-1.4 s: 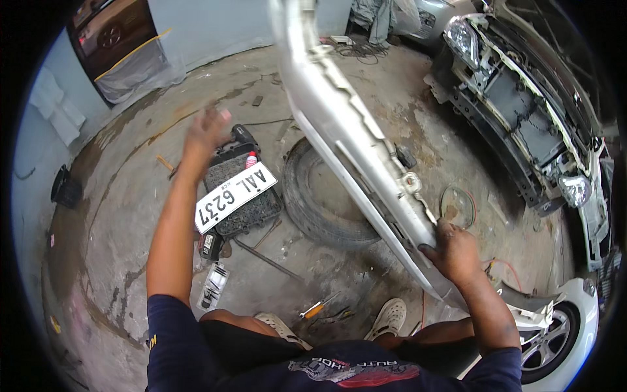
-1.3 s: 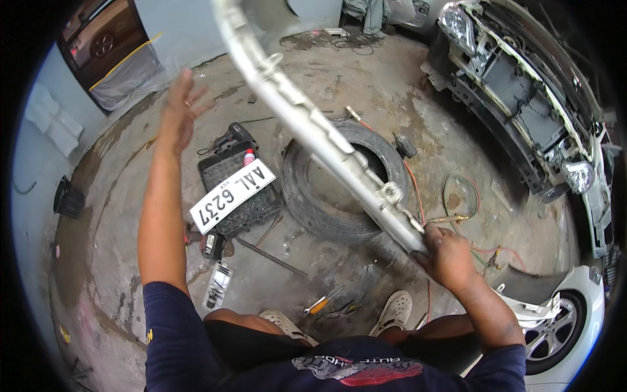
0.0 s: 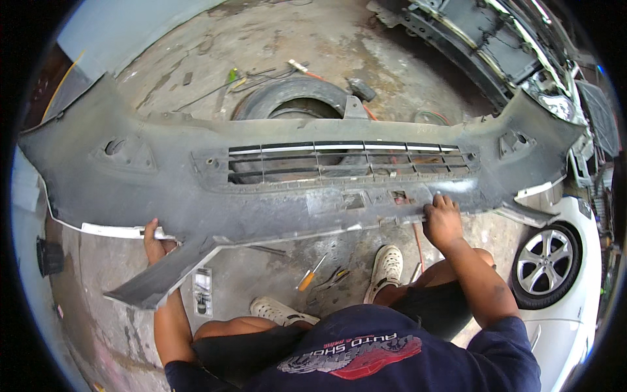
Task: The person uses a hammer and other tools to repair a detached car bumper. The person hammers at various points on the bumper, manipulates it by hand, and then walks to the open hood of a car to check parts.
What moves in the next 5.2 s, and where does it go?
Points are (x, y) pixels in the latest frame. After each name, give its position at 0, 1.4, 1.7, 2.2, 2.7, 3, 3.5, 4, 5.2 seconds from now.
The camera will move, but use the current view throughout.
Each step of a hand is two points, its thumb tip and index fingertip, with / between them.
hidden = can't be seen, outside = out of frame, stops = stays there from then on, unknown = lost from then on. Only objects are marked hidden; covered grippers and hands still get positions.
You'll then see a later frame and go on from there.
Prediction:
detached car bumper: (338, 186) (334, 158) (340, 156) (344, 167) (345, 167) (372, 169) (496, 170) (496, 170) (323, 162)
yellow-handled screwdriver: (310, 276) (310, 276) (310, 276) (310, 276) (307, 282) (296, 282) (381, 71) outside (80, 260)
left hand: (150, 218)/(155, 221) (204, 159)/(215, 163) (227, 184)/(234, 194) (222, 186)/(224, 189) (188, 190)/(194, 192) (164, 196)/(174, 202) (336, 81)/(328, 73) outside (94, 248)/(92, 256)
right hand: (428, 219)/(429, 214) (410, 201)/(408, 195) (407, 203)/(404, 196) (366, 252)/(375, 245) (304, 296)/(298, 289) (311, 289)/(306, 284) (455, 175)/(433, 146) (417, 273)/(415, 270) (430, 258)/(422, 258)

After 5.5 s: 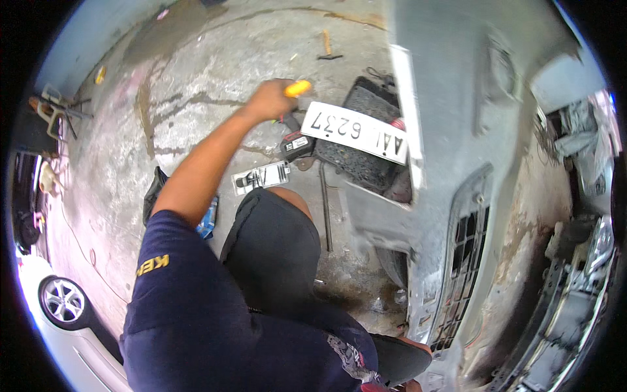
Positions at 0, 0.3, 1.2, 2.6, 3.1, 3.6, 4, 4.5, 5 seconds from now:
detached car bumper: (436, 240) (462, 253) (458, 269) (434, 270) stops
yellow-handled screwdriver: (296, 90) (339, 129) (334, 63) (235, 39) (480, 299) (463, 180) (468, 209) (463, 209) (464, 216)
wooden-handled hammer: (326, 45) (326, 45) (326, 45) (287, 119) (419, 340) (438, 328) (423, 334) (420, 328) (426, 329)
left hand: (300, 102)/(298, 93) (339, 144)/(353, 122) (345, 72)/(332, 66) (238, 69)/(242, 70) (410, 350)/(418, 324) (461, 198)/(446, 189) (453, 218)/(452, 208) (448, 214)/(450, 209) (448, 218)/(450, 214)
right hand: (405, 375)/(399, 372) (430, 366)/(431, 361) (407, 347)/(410, 342) (331, 289)/(337, 279) (333, 311)/(355, 280) (419, 310)/(409, 312) (404, 319)/(401, 316) (400, 323)/(416, 311) (413, 324)/(422, 312)

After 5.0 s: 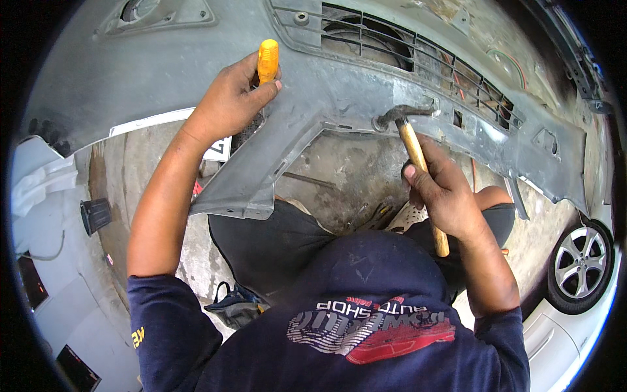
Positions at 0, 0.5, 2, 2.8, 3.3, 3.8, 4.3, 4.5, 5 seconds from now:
yellow-handled screwdriver: (267, 69) (277, 75) (265, 66) (216, 74) (265, 103) (272, 101) (252, 123) (264, 124) (254, 120)
wooden-handled hammer: (416, 162) (355, 95) (423, 23) (370, 56) (360, 112) (291, 133) (289, 145) (296, 141) (302, 136)
left hand: (276, 84)/(273, 80) (281, 89)/(276, 83) (279, 81)/(273, 81) (230, 91)/(228, 94) (274, 113)/(268, 115) (276, 110)/(270, 124) (261, 121)/(257, 131) (274, 127)/(266, 143) (269, 125)/(264, 136)
right hand: (407, 171)/(405, 145) (364, 96)/(368, 98) outside/(393, 23) (396, 62)/(389, 73) (396, 122)/(394, 130) (336, 143)/(343, 148) (332, 158)/(336, 161) (339, 157)/(343, 159) (343, 156)/(348, 156)

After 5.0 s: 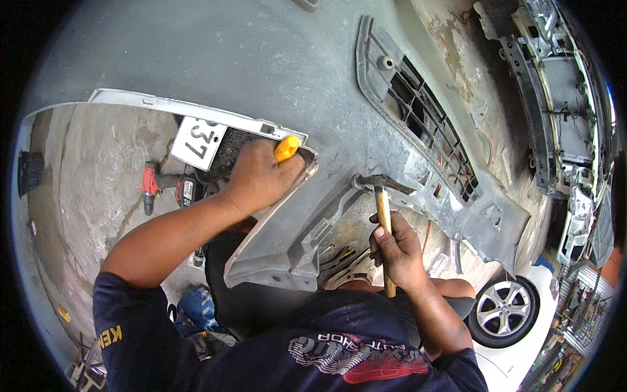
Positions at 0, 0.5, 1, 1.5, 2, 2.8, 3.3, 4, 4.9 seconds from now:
yellow-handled screwdriver: (286, 150) (312, 81) (410, 123) (392, 116) (397, 137) (351, 132) (381, 104) (381, 112) (376, 117)
wooden-handled hammer: (384, 220) (377, 219) (382, 221) (407, 214) (517, 207) (509, 232) (515, 209) (476, 175) (548, 246)
left hand: (309, 167)/(289, 171) (360, 113)/(350, 93) (430, 154)/(418, 134) (406, 146)/(394, 112) (401, 162)/(393, 127) (361, 150)/(354, 129) (398, 131)/(385, 118) (396, 139)/(385, 132) (398, 146)/(386, 132)
right hand: (377, 227)/(373, 223) (371, 228)/(367, 227) (378, 230)/(371, 226) (403, 220)/(394, 211) (521, 204)/(499, 172) (529, 198)/(509, 175) (528, 212)/(501, 190) (508, 172)/(486, 150) (597, 211)/(584, 179)

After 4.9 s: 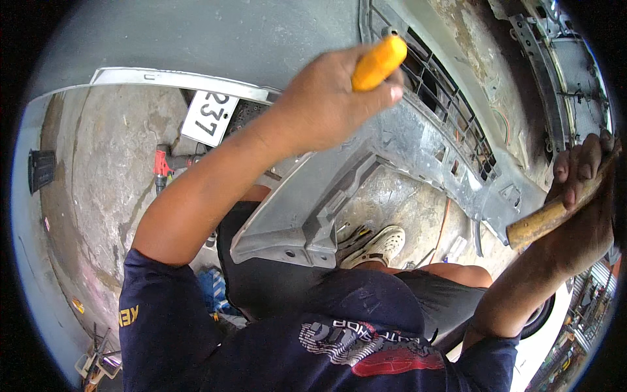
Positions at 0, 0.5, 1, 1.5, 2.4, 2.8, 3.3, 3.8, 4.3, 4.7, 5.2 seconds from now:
yellow-handled screwdriver: (376, 66) (232, 92) (227, 122) (251, 106) (248, 150) (260, 155) (278, 163) (277, 172) (275, 167) (255, 165) (264, 166)
wooden-handled hammer: (573, 201) (552, 174) (508, 142) (486, 146) (447, 181) (440, 181) (447, 180) (334, 265) (289, 269) (346, 275) (340, 273)
left hand: (402, 92)/(389, 82) (269, 124)/(277, 109) (250, 131)/(255, 124) (269, 127)/(277, 116) (270, 160)/(266, 148) (283, 164)/(281, 156) (299, 171)/(299, 159) (302, 175)/(304, 160) (302, 163)/(315, 145) (290, 168)/(297, 148) (293, 168)/(298, 154)

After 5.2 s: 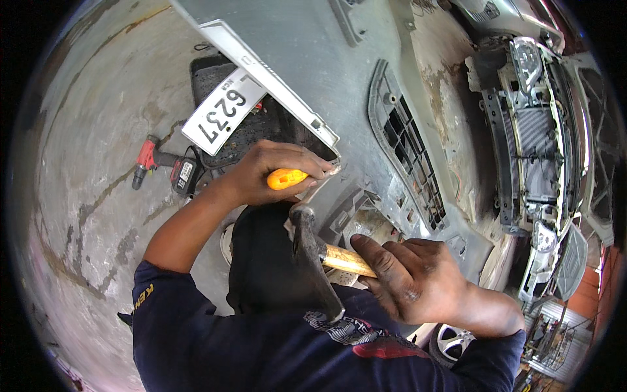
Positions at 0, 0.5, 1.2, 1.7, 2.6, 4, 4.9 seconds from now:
detached car bumper: (387, 171) (387, 171) (387, 171) (387, 171) (376, 152) (389, 173) (407, 185)
yellow-handled screwdriver: (289, 178) (307, 168) (314, 168) (322, 141) (313, 100) (301, 126) (295, 126)
wooden-handled hammer: (353, 262) (320, 165) (297, 154) (438, 107) (412, 187) (418, 205) (348, 204)
left hand: (312, 185)/(321, 175) (320, 184)/(325, 170) (324, 184)/(331, 171) (324, 162)/(319, 144) (339, 127)/(317, 94) (326, 140)/(309, 139) (324, 134)/(312, 143)
right hand: (376, 280)/(364, 236) (379, 182)/(305, 131) (327, 183)/(278, 112) (448, 137)/(440, 69) (413, 184)/(415, 161) (418, 207)/(422, 185) (347, 206)/(357, 184)

